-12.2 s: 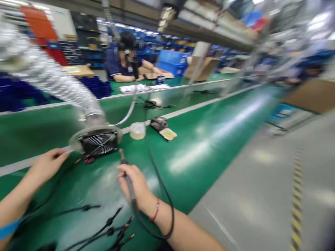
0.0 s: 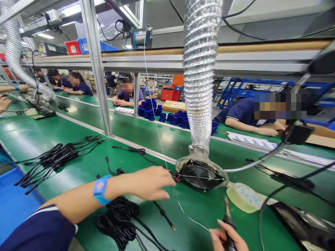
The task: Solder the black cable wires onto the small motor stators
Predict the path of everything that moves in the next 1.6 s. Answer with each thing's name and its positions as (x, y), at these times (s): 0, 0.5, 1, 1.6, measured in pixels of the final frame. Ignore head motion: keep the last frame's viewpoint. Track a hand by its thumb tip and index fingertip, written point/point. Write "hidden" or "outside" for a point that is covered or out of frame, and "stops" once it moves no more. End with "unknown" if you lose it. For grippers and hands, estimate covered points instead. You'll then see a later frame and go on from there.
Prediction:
soldering iron: hidden (211, 233) (242, 219) (248, 222)
thin silver solder wire: (160, 148) (157, 141) (156, 138) (153, 136)
left hand: (168, 198)/(173, 187) (190, 216)/(188, 222) (188, 204)/(186, 211) (181, 199)/(182, 204)

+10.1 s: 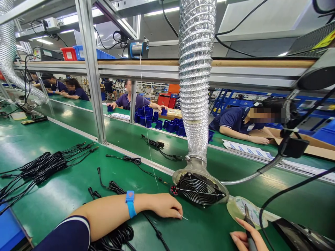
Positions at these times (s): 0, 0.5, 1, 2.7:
soldering iron: hidden hidden (241, 242) (210, 237)
thin silver solder wire: (150, 150) (150, 150) (150, 156) (168, 170)
left hand: (179, 219)/(180, 221) (180, 220)/(179, 222) (179, 218)/(179, 221) (194, 229)/(197, 233)

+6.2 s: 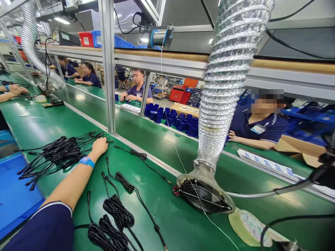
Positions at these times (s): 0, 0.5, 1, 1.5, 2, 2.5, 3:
soldering iron: hidden hidden outside (211, 242) outside outside outside
thin silver solder wire: hidden hidden (186, 161) (160, 149) (164, 151) (159, 138) (158, 133)
bunch of bundled black cables: (63, 151) (73, 146) hidden hidden hidden (107, 139) (107, 139)
left hand: (110, 144)/(108, 140) (90, 151)/(86, 147) (156, 164)/(166, 163) (195, 233)/(199, 243) (197, 236)/(190, 239) (194, 246)/(191, 243) (194, 247)/(191, 244)

